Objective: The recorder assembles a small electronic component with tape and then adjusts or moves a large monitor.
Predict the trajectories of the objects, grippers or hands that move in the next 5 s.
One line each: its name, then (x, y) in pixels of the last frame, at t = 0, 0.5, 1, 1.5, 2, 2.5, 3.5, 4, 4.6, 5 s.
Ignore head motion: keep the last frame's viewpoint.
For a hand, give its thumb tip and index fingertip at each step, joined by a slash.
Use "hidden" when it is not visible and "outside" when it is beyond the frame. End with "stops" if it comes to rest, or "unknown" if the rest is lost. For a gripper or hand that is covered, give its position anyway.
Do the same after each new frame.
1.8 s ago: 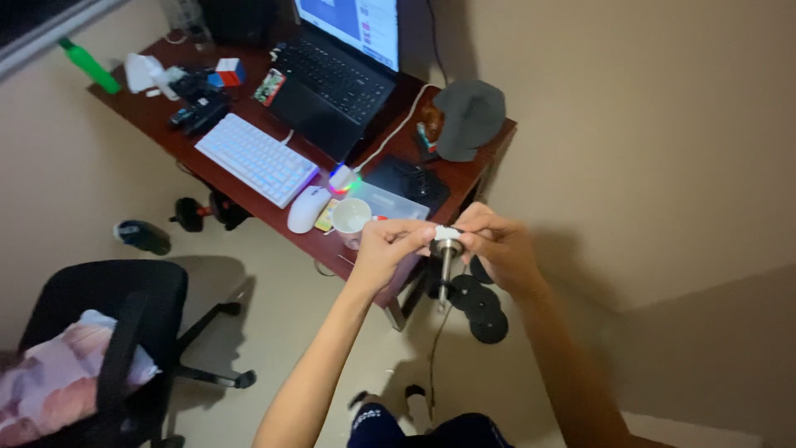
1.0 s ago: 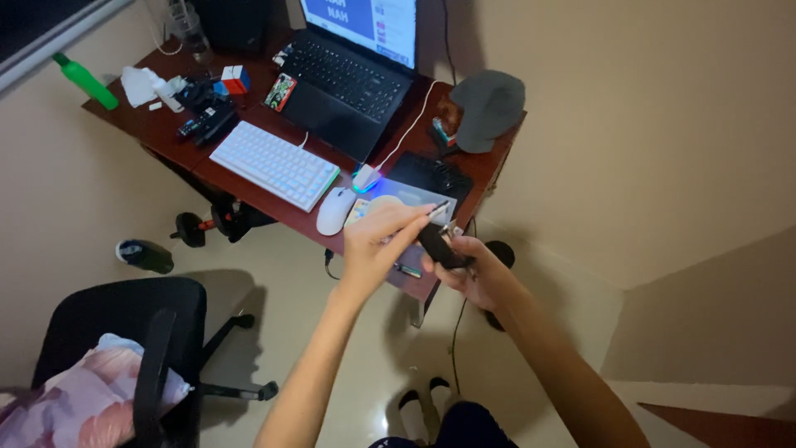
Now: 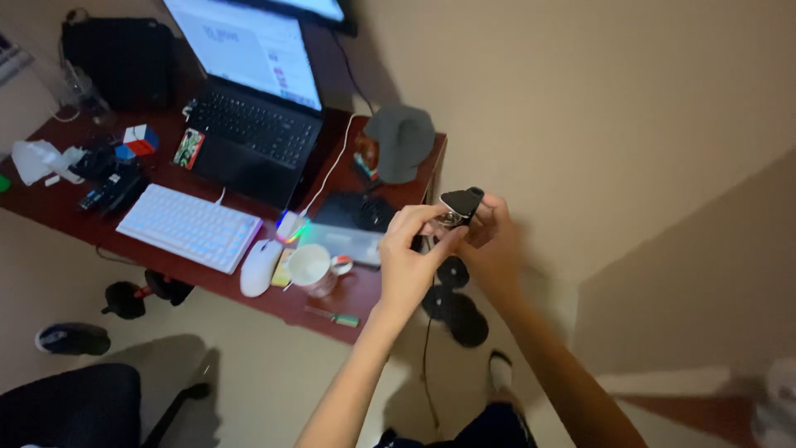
black metal screw clamp: (459, 209) (520, 173) (518, 156) (487, 146) (497, 123) (502, 114) (502, 115) (501, 114) (501, 112) (474, 129)
left hand: (459, 232)/(443, 208) (521, 190)/(510, 174) (516, 169)/(508, 157) (491, 158)/(483, 147) (501, 130)/(492, 125) (506, 121)/(495, 115) (512, 120)/(498, 114) (510, 120)/(498, 114) (512, 119)/(497, 110) (489, 138)/(478, 130)
right hand: (444, 232)/(466, 199) (510, 195)/(527, 163) (508, 175)/(520, 144) (490, 161)/(485, 137) (506, 124)/(489, 114) (511, 115)/(492, 105) (507, 119)/(491, 111) (506, 119)/(491, 110) (506, 118)/(491, 112) (492, 126)/(473, 118)

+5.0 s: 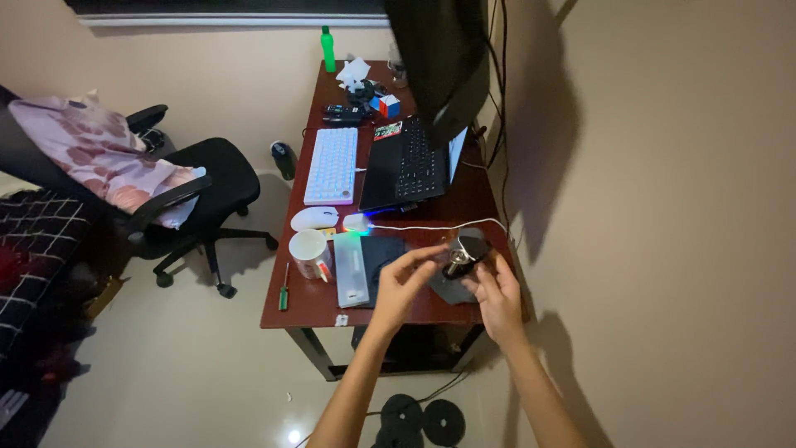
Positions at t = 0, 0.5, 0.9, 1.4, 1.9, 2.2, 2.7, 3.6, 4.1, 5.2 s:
black metal screw clamp: (465, 253) (311, 204) (226, 171) (232, 129) (194, 113) (167, 134) (133, 156) (65, 175) (59, 157) (74, 162)
left hand: (433, 266)/(441, 251) (137, 227)/(195, 218) (7, 227)/(79, 211) (13, 132)/(95, 139) (114, 63)/(148, 91) (126, 59)/(144, 91) (115, 64)/(135, 94) (42, 70)/(62, 102) (31, 57)/(53, 88) (36, 63)/(56, 92)
right hand: (482, 266)/(479, 244) (320, 209)/(316, 192) (236, 175)/(228, 159) (238, 130)/(236, 119) (186, 117)/(203, 108) (154, 137)/(175, 133) (121, 158)/(141, 155) (47, 181)/(73, 174) (42, 162)/(67, 155) (59, 168)/(81, 160)

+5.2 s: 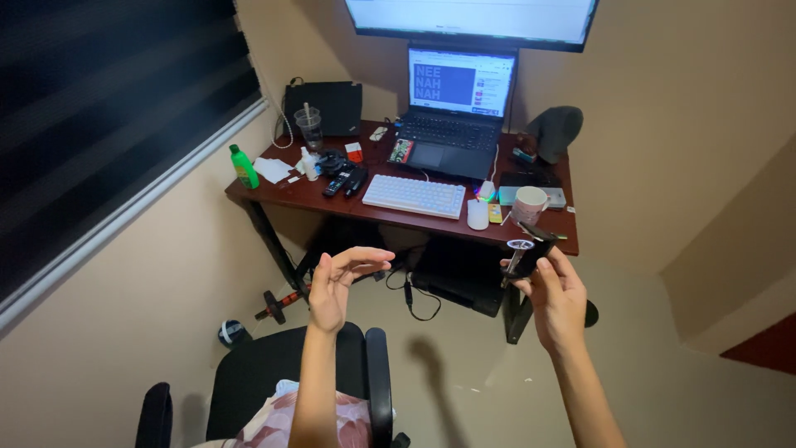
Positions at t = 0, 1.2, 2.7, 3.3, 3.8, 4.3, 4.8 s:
black metal screw clamp: (529, 253) (532, 255) (503, 233) (440, 157) (363, 149) (327, 179) (335, 194)
left hand: (322, 254)/(381, 259) (325, 251)/(385, 257) (373, 221)/(407, 237) (359, 169)/(382, 179) (305, 142)/(328, 151) (283, 161)/(304, 168) (270, 165)/(290, 171)
right hand: (543, 259)/(532, 242) (547, 261)/(535, 245) (513, 236)/(506, 226) (448, 153)/(438, 150) (370, 148)/(365, 148) (326, 173)/(326, 173) (332, 187)/(333, 185)

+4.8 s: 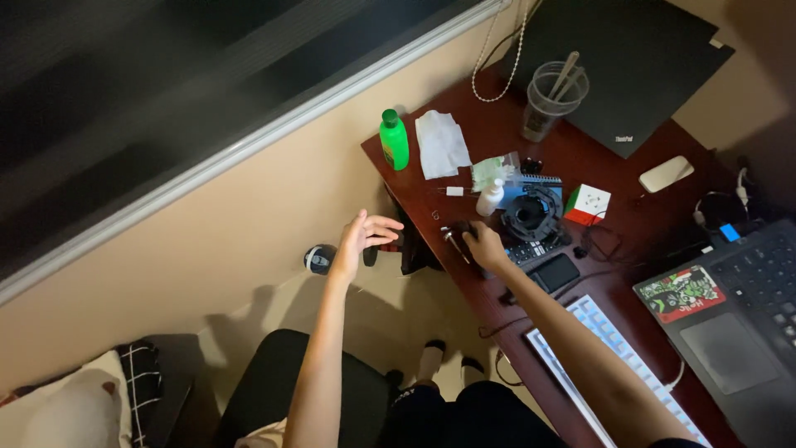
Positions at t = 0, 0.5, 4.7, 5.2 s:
left hand: (361, 209)/(394, 226) (373, 209)/(405, 230) outside outside

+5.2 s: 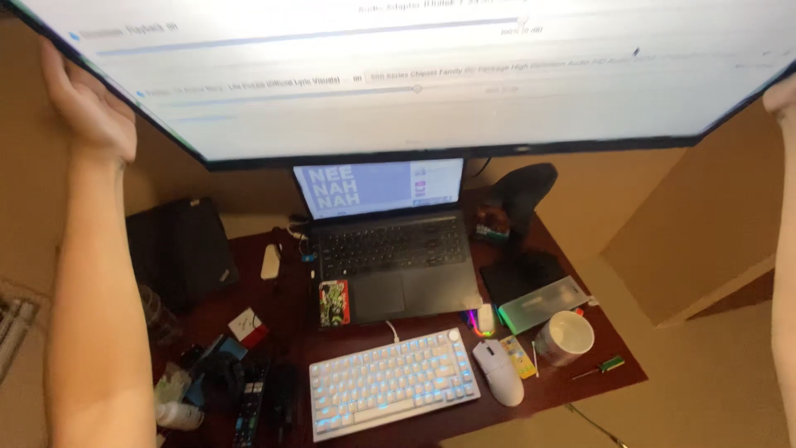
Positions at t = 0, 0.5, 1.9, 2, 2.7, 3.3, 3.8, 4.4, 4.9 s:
large black-framed monitor: (435, 65) outside (483, 3) (483, 4) outside (484, 16) (473, 11) (461, 32) (464, 27)
left hand: (44, 50)/(88, 11) (84, 36)/(134, 27) (105, 68)/(142, 54) (105, 66)/(144, 54) (113, 38)/(153, 23) (143, 42)/(181, 33) (137, 35)/(173, 25) (142, 38)/(172, 24) (145, 33)/(177, 20)

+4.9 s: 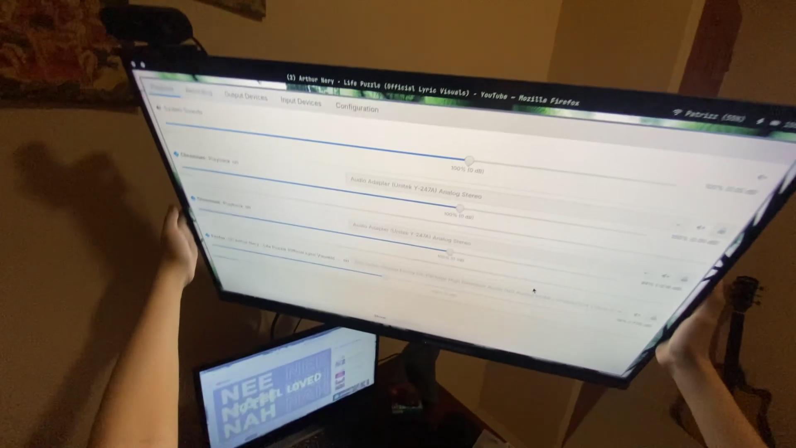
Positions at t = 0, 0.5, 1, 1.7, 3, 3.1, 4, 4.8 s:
left hand: (173, 206)/(200, 197) (178, 209)/(207, 200) (189, 212)/(219, 206) (183, 197)/(213, 192) (176, 206)/(198, 199) (175, 207)/(203, 203) (174, 201)/(199, 196) (186, 208)/(212, 199)
right hand: (717, 276)/(680, 256) (704, 286)/(683, 261) (705, 276)/(680, 249) (722, 270)/(701, 253) (708, 258)/(676, 248) (706, 259)/(680, 248) (721, 280)/(701, 259) (716, 280)/(705, 254)

